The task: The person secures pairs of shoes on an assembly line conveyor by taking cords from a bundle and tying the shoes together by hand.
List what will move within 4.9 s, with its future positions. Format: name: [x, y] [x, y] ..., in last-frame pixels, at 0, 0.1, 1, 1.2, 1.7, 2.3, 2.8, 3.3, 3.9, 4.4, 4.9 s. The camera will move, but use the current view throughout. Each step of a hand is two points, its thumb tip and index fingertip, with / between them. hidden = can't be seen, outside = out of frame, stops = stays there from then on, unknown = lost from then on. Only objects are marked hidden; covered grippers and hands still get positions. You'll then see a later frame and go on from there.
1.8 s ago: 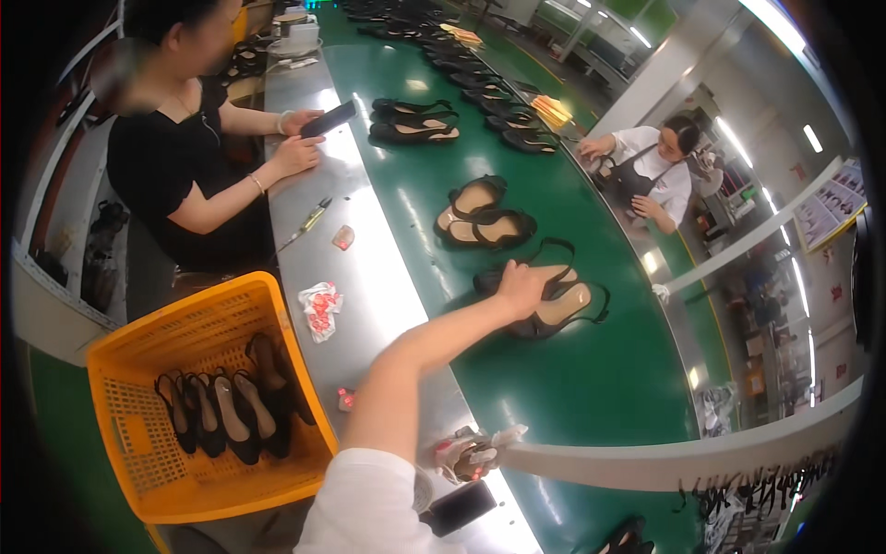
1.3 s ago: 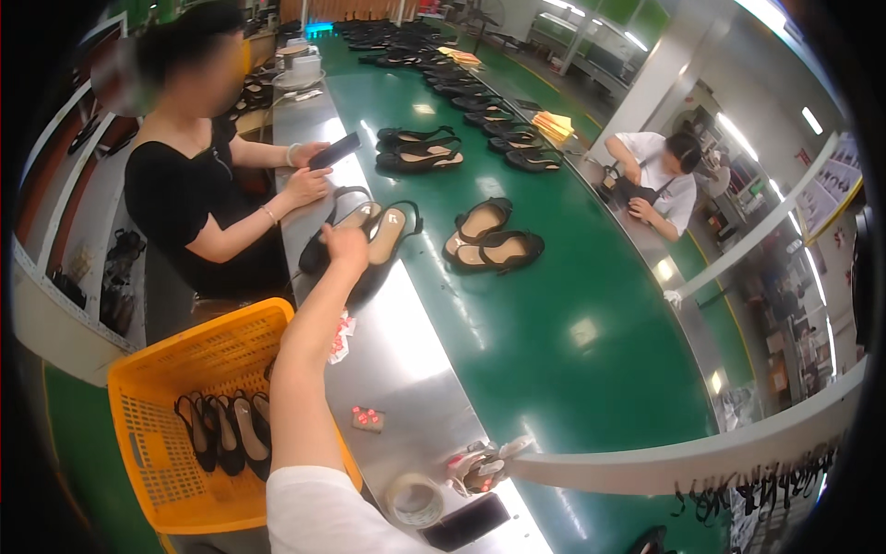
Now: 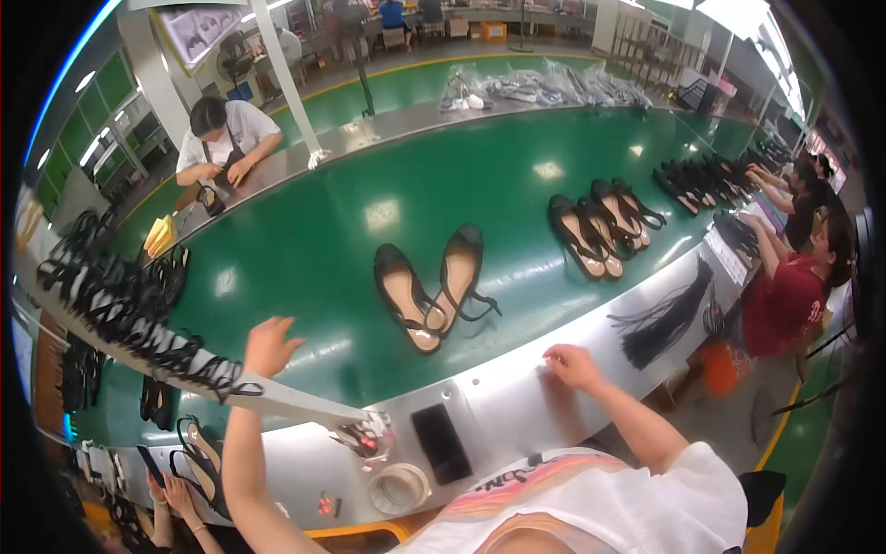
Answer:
pair of black slingback shoes: [431, 287] [431, 287] [425, 294] [414, 300] [430, 283] [491, 274] [496, 269] [497, 269] [506, 270] stops
thin black cord: hidden hidden [605, 326] [605, 321] [609, 316] [538, 255] [510, 270] [505, 271] [506, 254] [504, 268] [502, 269]
left hand: [302, 343]/[292, 321] [265, 394]/[253, 381] [421, 281]/[397, 294] [403, 282]/[392, 294] [432, 272]/[413, 278] [502, 278]/[485, 279] [503, 278]/[492, 282] [505, 277]/[493, 281] [495, 275]/[493, 274] stops
right hand: [551, 360]/[548, 355] [574, 340]/[571, 336] [612, 323]/[610, 320] [611, 318]/[611, 317] [617, 310]/[616, 311] [545, 256]/[543, 253] [514, 267]/[516, 268] [509, 267]/[510, 267] [512, 248]/[512, 247] [508, 269]/[508, 266] [510, 269]/[509, 267]

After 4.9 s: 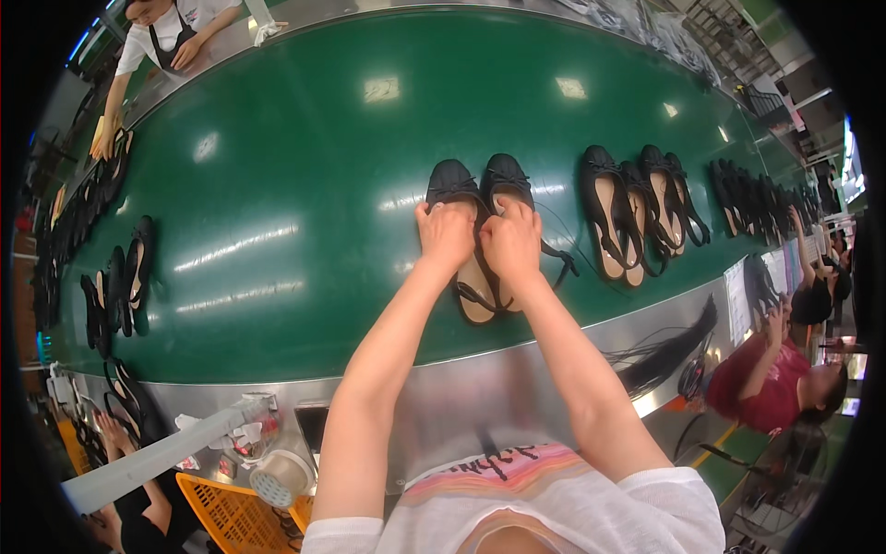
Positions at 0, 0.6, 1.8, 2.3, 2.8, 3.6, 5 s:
pair of black slingback shoes: [480, 233] [498, 228] [514, 232] [514, 232] [514, 232] [514, 232] [531, 227]
thin black cord: [479, 227] [492, 219] [550, 198] [546, 197] [543, 221] [517, 200] [525, 237]
left hand: [468, 223]/[468, 223] [479, 219]/[480, 216] [519, 216]/[514, 218] [540, 199]/[551, 196] [536, 209]/[548, 215] [518, 199]/[525, 195] [486, 258]/[482, 238]
right hand: [489, 232]/[489, 227] [494, 225]/[496, 221] [586, 172]/[586, 171] [549, 183]/[530, 184] [548, 211]/[536, 221] [528, 199]/[517, 206] [536, 238]/[539, 241]

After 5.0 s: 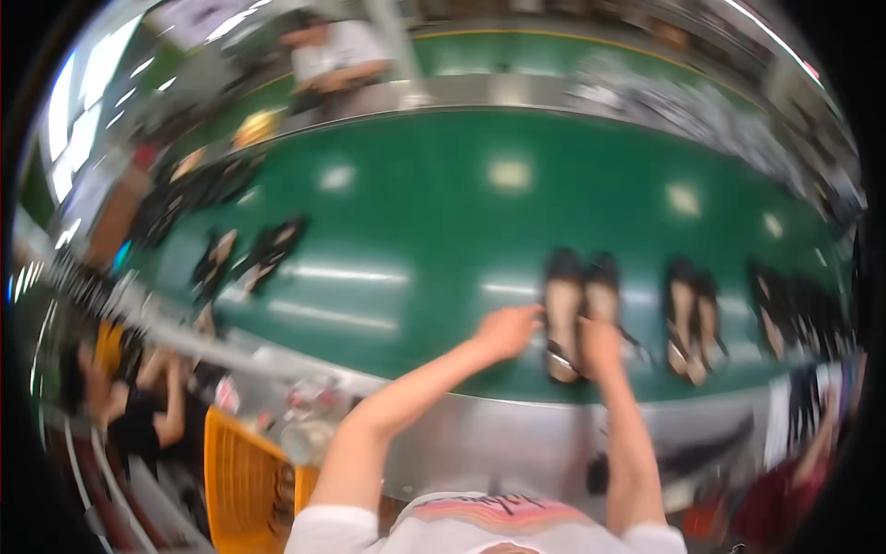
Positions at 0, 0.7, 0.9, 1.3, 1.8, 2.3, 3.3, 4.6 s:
pair of black slingback shoes: [581, 312] [638, 312] [630, 314] [631, 305] stops
pair of black slingback shoes: [270, 253] [270, 249] [270, 255] [421, 237] [489, 266] [479, 250] [534, 300] [528, 293]
thin black cord: [574, 319] [618, 315] [629, 314] [652, 312] [647, 305] stops
thin black cord: hidden hidden hidden hidden hidden [614, 416] [566, 331] [573, 324]
left hand: [534, 325]/[536, 310] [263, 256]/[240, 260] [273, 259]/[262, 270] [415, 253]/[409, 248] [432, 258]/[429, 247] [441, 251]/[431, 249] [500, 309]/[491, 309] [509, 333]/[516, 303]
right hand: [583, 321]/[587, 325] [642, 324]/[652, 309] [636, 325]/[642, 325] [636, 314]/[641, 318] [661, 347]/[671, 333] [622, 410]/[632, 404] [575, 336]/[576, 332] [530, 302]/[530, 300]

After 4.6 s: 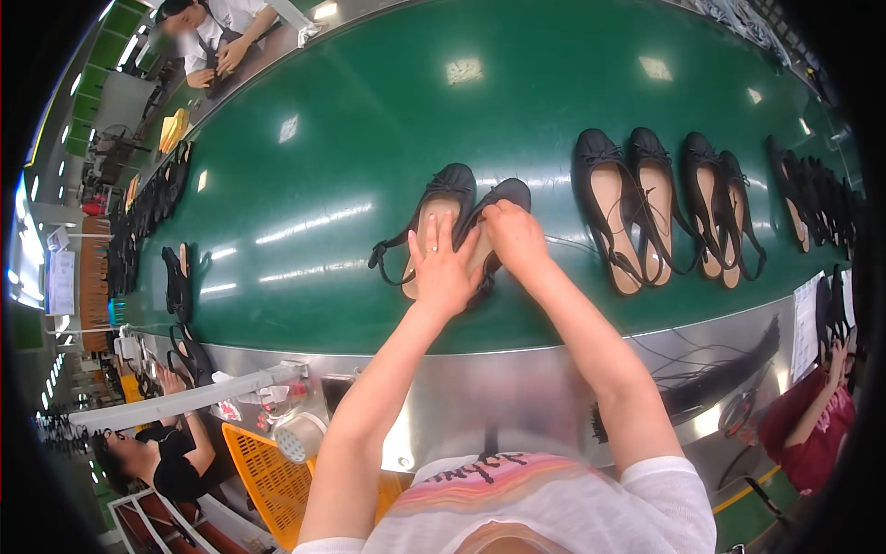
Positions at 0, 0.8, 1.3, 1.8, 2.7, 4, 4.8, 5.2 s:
pair of black slingback shoes: [464, 235] [469, 234] [473, 232] [474, 232] [479, 233] [488, 231] [491, 235] [503, 236]
thin black cord: [554, 241] [559, 241] [566, 240] [567, 239] [571, 237] [573, 236] [534, 213] [540, 226]
left hand: [476, 266]/[475, 228] [480, 269]/[481, 232] [487, 270]/[487, 231] [478, 273]/[487, 232] [484, 260]/[483, 235] [488, 250]/[491, 222] [486, 264]/[484, 240] [488, 238]/[488, 232]
right hand: [494, 223]/[493, 220] [495, 223]/[494, 221] [505, 230]/[499, 220] [501, 228]/[497, 220] [507, 226]/[502, 221] [511, 222]/[512, 219] [566, 172]/[564, 169] [549, 185]/[551, 172]

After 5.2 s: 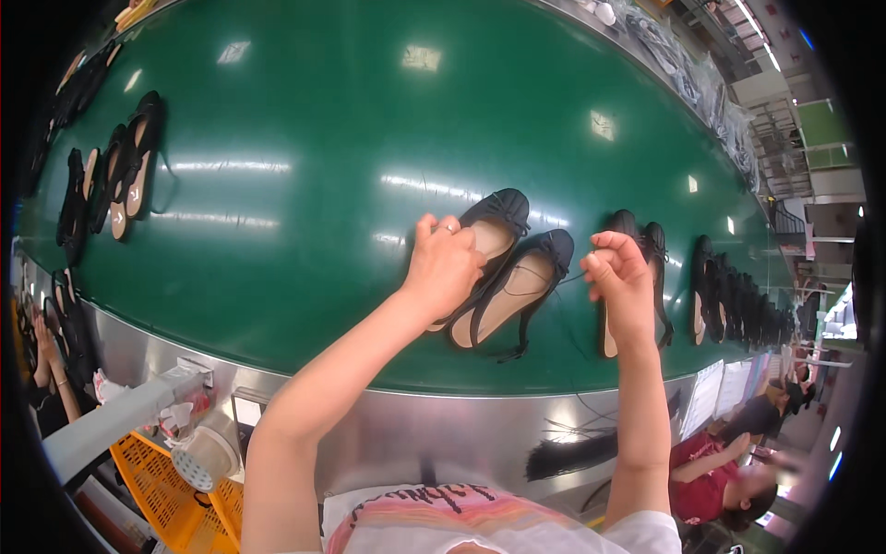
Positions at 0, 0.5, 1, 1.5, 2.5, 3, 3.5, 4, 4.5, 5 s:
pair of black slingback shoes: [496, 273] [499, 271] [501, 271] [498, 272] [511, 258] [516, 263] [517, 265] [511, 264] [522, 265] [527, 267]
thin black cord: [554, 283] [496, 262] [493, 258] [494, 257] [513, 236] [521, 244] [513, 252] [510, 253] [525, 248] [529, 263]
left hand: [477, 269]/[480, 262] [481, 255]/[486, 256] [475, 250]/[480, 253] [476, 258]/[490, 257] [504, 249]/[506, 245] [511, 253]/[515, 249] [502, 266]/[507, 248] [503, 261]/[505, 250] [515, 251]/[511, 237] [435, 249]/[435, 250]
right hand: [590, 253]/[592, 238] [505, 262]/[508, 261] [505, 260]/[505, 259] [506, 261]/[510, 258] [517, 243]/[526, 235] [522, 248]/[529, 242] [519, 254]/[520, 250] [515, 256]/[518, 252] [522, 256]/[530, 247] [578, 303]/[577, 300]

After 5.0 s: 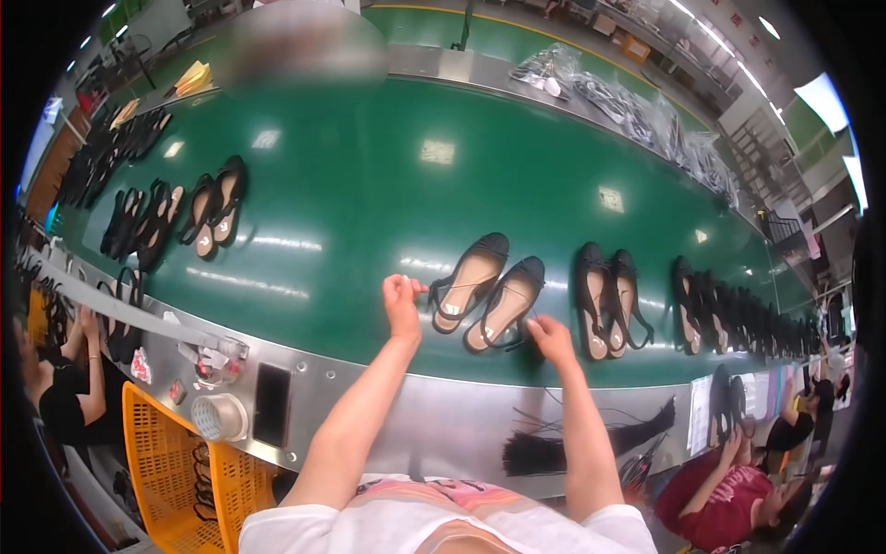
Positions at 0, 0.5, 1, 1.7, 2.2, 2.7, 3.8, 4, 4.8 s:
thin black cord: [482, 288] hidden hidden [474, 326] [487, 332] hidden [516, 311] [521, 305] [532, 281]
left hand: [409, 275]/[411, 278] [504, 337]/[497, 336] [463, 359]/[458, 358] [457, 372]/[453, 371] [469, 355]/[468, 354] [437, 353]/[437, 353] [457, 343]/[453, 343] [479, 324]/[476, 324] [536, 270]/[530, 269]
right hand: [531, 321]/[535, 323] [530, 291]/[535, 289] [570, 291]/[575, 290] unknown

